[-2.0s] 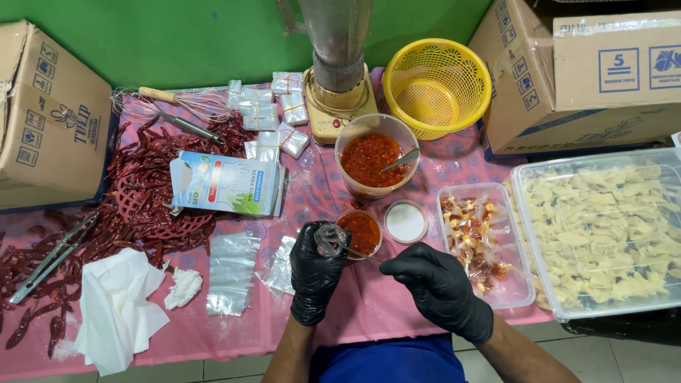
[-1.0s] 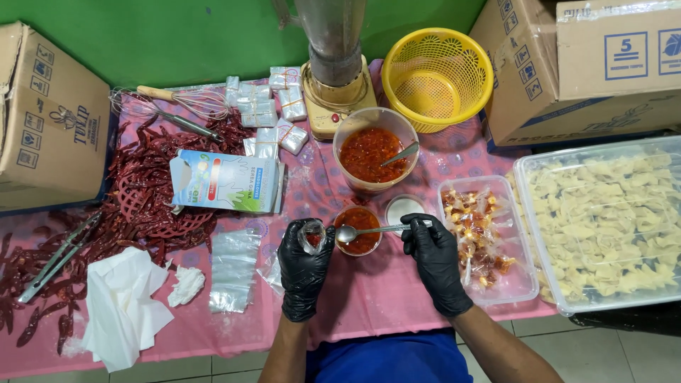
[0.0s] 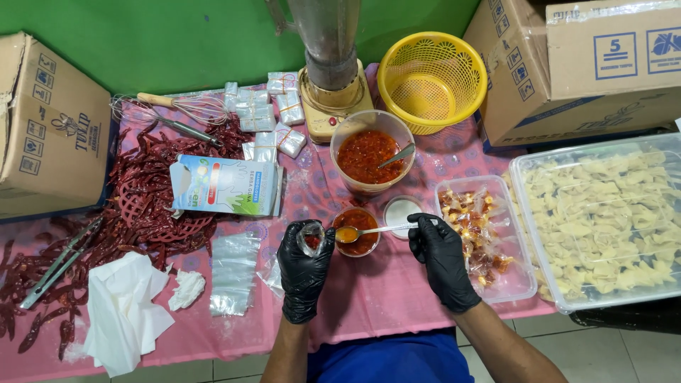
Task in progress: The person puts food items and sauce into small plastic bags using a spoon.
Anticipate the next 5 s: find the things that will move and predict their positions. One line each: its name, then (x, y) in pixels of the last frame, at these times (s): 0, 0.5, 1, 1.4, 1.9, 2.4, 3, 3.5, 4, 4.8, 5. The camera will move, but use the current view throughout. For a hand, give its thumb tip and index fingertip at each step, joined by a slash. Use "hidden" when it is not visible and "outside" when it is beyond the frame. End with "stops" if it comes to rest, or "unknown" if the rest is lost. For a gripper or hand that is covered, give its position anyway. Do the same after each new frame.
long metal spoon: (385, 228) (397, 223) (384, 223) (364, 249) (396, 230) (379, 226) hidden hidden (373, 228) hidden hidden
small clear plastic bag of sauce: (311, 239) (316, 238) (330, 239) (327, 237) (320, 232) (324, 236) (341, 242) (349, 239) (350, 236) (353, 236) (357, 241)
left hand: (334, 227)/(317, 225) (337, 226)/(319, 225) (344, 223)/(332, 221) (342, 226)/(330, 225) (335, 226)/(323, 217) (348, 226)/(336, 222) (352, 242)/(354, 237) (353, 245)/(358, 236) (350, 240)/(349, 236) (359, 240)/(360, 232) (368, 246)/(363, 237)
right hand: (421, 218)/(410, 216) (443, 209)/(431, 209) (432, 207)/(421, 206) (404, 269)/(386, 258) (451, 228)/(434, 225) (390, 220)/(383, 217) (332, 255)/(327, 222) (340, 251)/(330, 224) (349, 247)/(348, 211) (358, 257)/(349, 224) (359, 240)/(363, 238)

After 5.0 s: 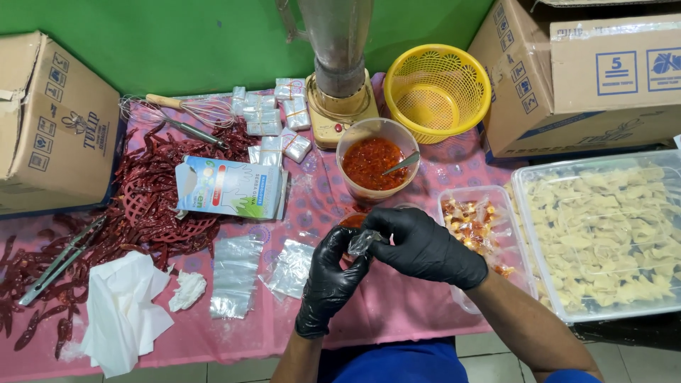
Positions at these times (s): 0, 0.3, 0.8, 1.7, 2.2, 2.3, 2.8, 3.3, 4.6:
small clear plastic bag of sauce: (363, 244) (362, 237) (363, 240) (353, 233) (350, 232) (348, 229) (349, 229) (349, 230) (343, 233)
left hand: (373, 249)/(369, 240) (374, 248)/(368, 235) (374, 239)/(370, 246) (363, 242)/(361, 244) (364, 237)/(355, 237) (366, 239)/(357, 239) (359, 242)/(358, 242) (360, 243)/(354, 245) (357, 240)/(356, 230)
right hand: (364, 242)/(369, 241) (382, 215)/(375, 212) (375, 229)/(376, 225) (361, 230)/(365, 235) (362, 234)/(360, 220) (362, 228)/(362, 223) (365, 219)/(365, 220) (365, 225)/(365, 223) (371, 209)/(358, 211)

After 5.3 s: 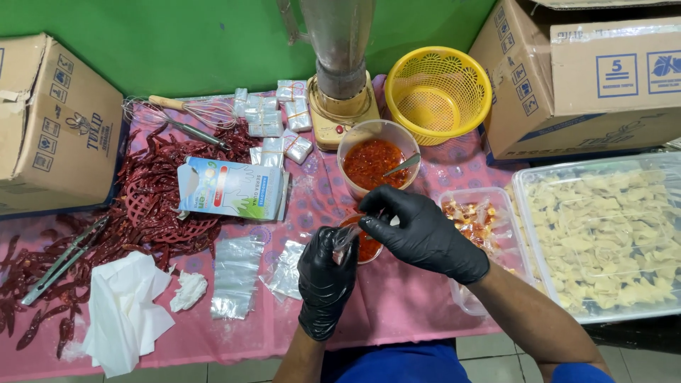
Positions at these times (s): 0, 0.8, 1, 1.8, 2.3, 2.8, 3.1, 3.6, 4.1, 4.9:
small clear plastic bag of sauce: (346, 236) (349, 233) (348, 236) (359, 222) (346, 220) (349, 219) (357, 220) (360, 226) (365, 224) (364, 233)
left hand: (354, 235)/(347, 235) (357, 238)/(353, 233) (363, 240)/(358, 241) (371, 237)/(358, 217) (361, 226)/(363, 217) (364, 222)/(350, 200) (371, 231)/(346, 212) (365, 234)/(355, 221) (369, 232)/(361, 221) (368, 242)/(363, 231)
right hand: (363, 222)/(360, 213) (366, 220)/(362, 223) (354, 234)/(345, 228) (358, 205)/(361, 210) (350, 211)/(354, 216) (349, 209)/(354, 214) (355, 203)/(361, 209) (359, 206)/(363, 213) (362, 205)/(364, 210) (369, 219)/(360, 222)

